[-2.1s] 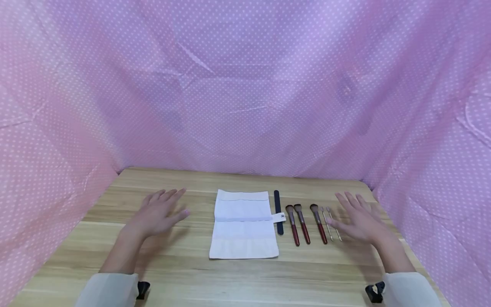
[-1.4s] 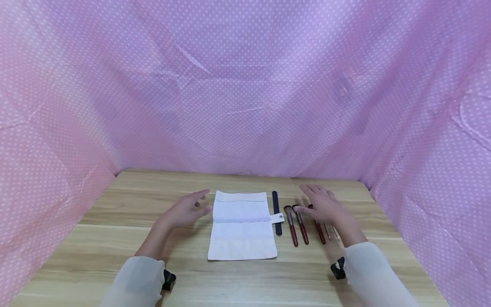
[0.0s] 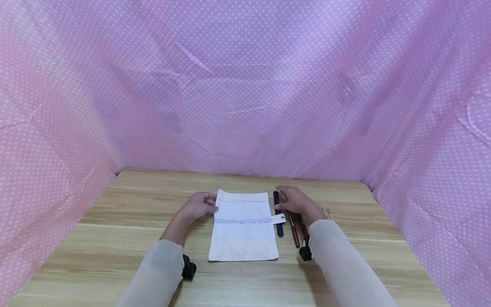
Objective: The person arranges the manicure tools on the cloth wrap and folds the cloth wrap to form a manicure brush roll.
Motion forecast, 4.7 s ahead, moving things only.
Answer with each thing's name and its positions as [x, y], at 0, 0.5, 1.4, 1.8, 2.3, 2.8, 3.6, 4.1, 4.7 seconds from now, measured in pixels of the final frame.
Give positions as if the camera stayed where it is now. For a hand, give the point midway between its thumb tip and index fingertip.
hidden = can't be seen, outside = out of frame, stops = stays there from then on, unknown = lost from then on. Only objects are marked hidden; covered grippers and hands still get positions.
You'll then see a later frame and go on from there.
black nail file: [278, 213] [277, 214] [278, 208] [279, 198] [271, 181] [256, 183] [241, 189] [235, 189] [230, 191]
left hand: [215, 206] [215, 207] [212, 206] [213, 218] [213, 224] stops
right hand: [275, 198] [272, 199] [273, 192] [274, 178] [269, 161] [253, 163] [238, 169] [236, 169] [233, 172]

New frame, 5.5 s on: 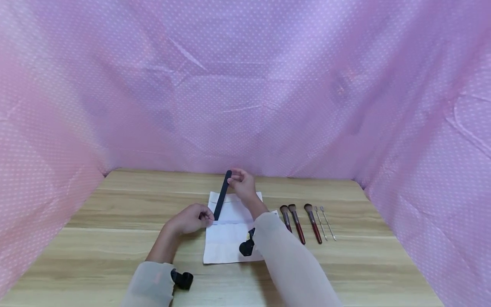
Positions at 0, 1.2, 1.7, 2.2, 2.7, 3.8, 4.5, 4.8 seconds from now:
black nail file: [222, 195] [216, 209] [215, 214] [214, 218] [214, 226] stops
left hand: [209, 225] [208, 223] [208, 223] [207, 223] [207, 223] [223, 219] [224, 224] [223, 225]
right hand: [227, 176] [218, 190] [215, 194] [213, 197] [212, 204] [224, 188] [244, 177] [256, 178]

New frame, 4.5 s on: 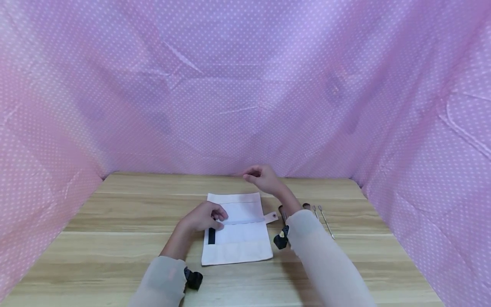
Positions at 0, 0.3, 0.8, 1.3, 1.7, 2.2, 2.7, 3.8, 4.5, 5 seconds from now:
red-handled brush: [283, 215] [283, 215] [283, 215] [283, 215] [288, 229] [283, 226] [284, 220] [236, 196] [228, 202] [228, 210]
right hand: [241, 177] [253, 178] [271, 191] [279, 211] [278, 218] [275, 219] [276, 215] [232, 189] [226, 198] [224, 198]

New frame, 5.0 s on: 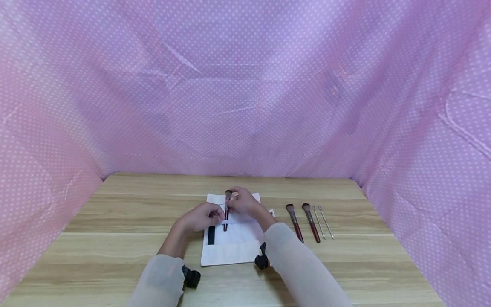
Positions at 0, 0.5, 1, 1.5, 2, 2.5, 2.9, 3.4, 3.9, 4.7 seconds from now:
red-handled brush: [227, 211] [226, 217] [225, 226] [225, 230] stops
left hand: [218, 223] [218, 223] [218, 223] [218, 223] [219, 222] [225, 215] [230, 222] stops
right hand: [224, 199] [222, 204] [224, 211] [224, 216] [233, 206] [259, 197] [276, 199] [288, 207] [291, 212] [284, 213]

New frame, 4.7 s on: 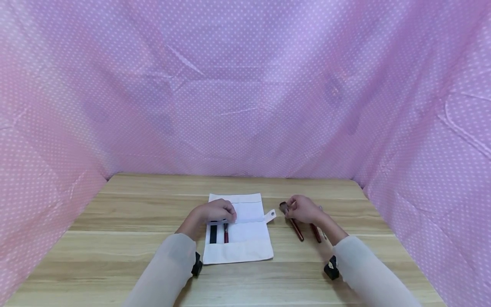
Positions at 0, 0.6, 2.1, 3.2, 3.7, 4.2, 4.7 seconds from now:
red-handled brush: [293, 222] [273, 194] [239, 198] [236, 211] [236, 215] [237, 217] [237, 222]
right hand: [285, 213] [270, 184] [236, 190] [234, 202] [234, 207] [233, 205] [234, 210]

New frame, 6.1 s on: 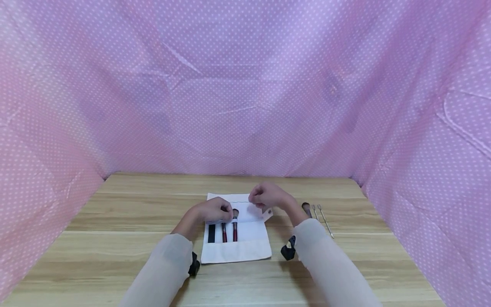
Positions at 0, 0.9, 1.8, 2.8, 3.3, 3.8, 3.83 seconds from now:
red-handled brush: [308, 211] [308, 211] [305, 221] [289, 206] [263, 191] [248, 192] [247, 192]
left hand: [229, 220] [239, 222] stops
right hand: [249, 202] [297, 202] [299, 214] [283, 199] [257, 184] [245, 185] [244, 185]

